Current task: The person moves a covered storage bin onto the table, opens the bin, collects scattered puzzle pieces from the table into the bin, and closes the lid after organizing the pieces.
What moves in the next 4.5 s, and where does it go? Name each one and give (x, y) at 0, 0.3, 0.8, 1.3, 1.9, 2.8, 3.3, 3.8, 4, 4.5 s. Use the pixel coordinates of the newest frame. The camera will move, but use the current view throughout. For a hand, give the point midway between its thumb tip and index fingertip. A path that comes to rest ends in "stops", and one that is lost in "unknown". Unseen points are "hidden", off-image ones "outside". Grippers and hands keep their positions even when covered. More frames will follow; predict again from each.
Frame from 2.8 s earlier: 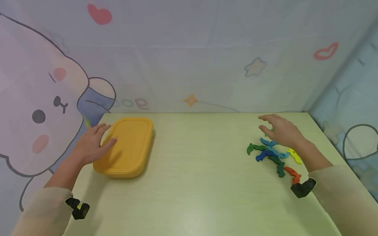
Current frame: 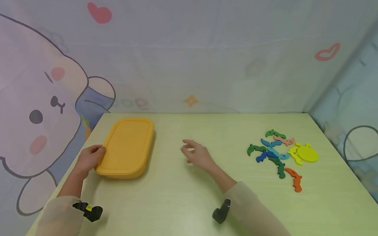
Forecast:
yellow plastic storage bin: (128, 153) (130, 155) (137, 156) (145, 158) (154, 158) (164, 157) (173, 157) (182, 157) (185, 157) (194, 157)
yellow plastic bin lid: (126, 146) (129, 147) (136, 150) (145, 151) (153, 151) (163, 150) (172, 149) (182, 150) (185, 150) (194, 149)
left hand: (109, 144) (112, 145) (119, 147) (126, 149) (134, 149) (144, 149) (153, 149) (162, 148) (165, 148) (173, 148)
right hand: (181, 143) (176, 145) (170, 147) (168, 148) (174, 149) (183, 148) (192, 148) (201, 148) (204, 148) (212, 148)

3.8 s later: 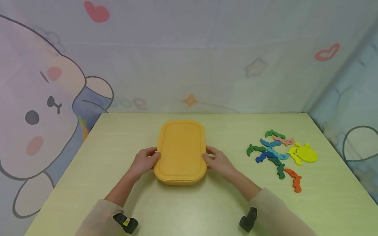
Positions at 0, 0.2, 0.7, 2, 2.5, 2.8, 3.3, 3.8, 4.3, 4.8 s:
yellow plastic storage bin: (181, 157) (185, 157) (193, 157) (202, 157) stops
yellow plastic bin lid: (181, 150) (184, 150) (193, 150) (202, 149) stops
left hand: (161, 149) (164, 149) (172, 148) (179, 146) (182, 151) (183, 154) (187, 167) stops
right hand: (200, 148) (203, 148) (211, 149) (220, 146) (219, 148) (217, 152) (212, 161) (210, 170) stops

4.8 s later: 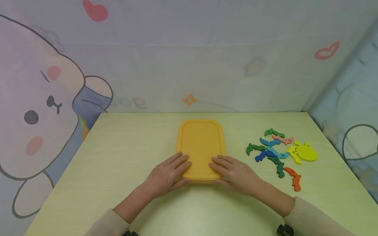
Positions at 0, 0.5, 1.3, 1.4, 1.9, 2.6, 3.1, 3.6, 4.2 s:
left hand: (188, 168) (188, 165) (176, 146) (175, 145) (174, 143) (177, 146) stops
right hand: (210, 170) (210, 167) (210, 163) (210, 163) (210, 163) (210, 164) (212, 160) (219, 147) (223, 141)

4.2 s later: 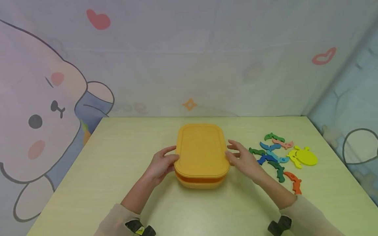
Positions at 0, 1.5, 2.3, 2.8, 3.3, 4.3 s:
yellow plastic bin lid: (201, 150) (200, 150) (188, 147) (175, 146) (163, 145) (139, 148)
left hand: (177, 149) (177, 150) (165, 148) (153, 148) (141, 148) (117, 151)
right hand: (223, 144) (220, 146) (209, 144) (196, 143) (185, 142) (164, 145)

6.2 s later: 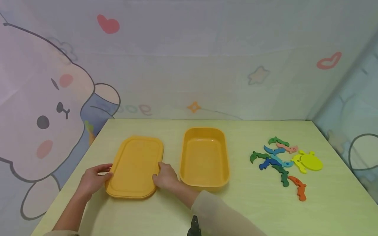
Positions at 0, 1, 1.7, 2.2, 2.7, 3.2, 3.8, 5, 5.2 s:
left hand: (116, 166) (119, 170) (120, 167) (121, 162) (131, 158) (143, 156) (157, 154) (179, 154) (180, 154)
right hand: (158, 166) (159, 166) (158, 165) (150, 166) (148, 167) (156, 164) (182, 155) (225, 139) (229, 137)

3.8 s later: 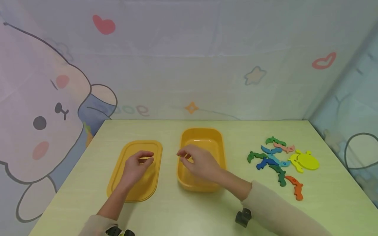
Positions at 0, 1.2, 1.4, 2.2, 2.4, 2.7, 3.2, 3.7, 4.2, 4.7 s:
dark green curved puzzle piece: (256, 155) (256, 155) (256, 155) (256, 155) (256, 155) (256, 155) (251, 156) (249, 156) (246, 154) (244, 153)
left hand: (154, 154) (176, 155) (178, 155) stops
right hand: (179, 155) (223, 139) (227, 137) (240, 142) (242, 144) (243, 149) (244, 154) (244, 154) (242, 153) (241, 151)

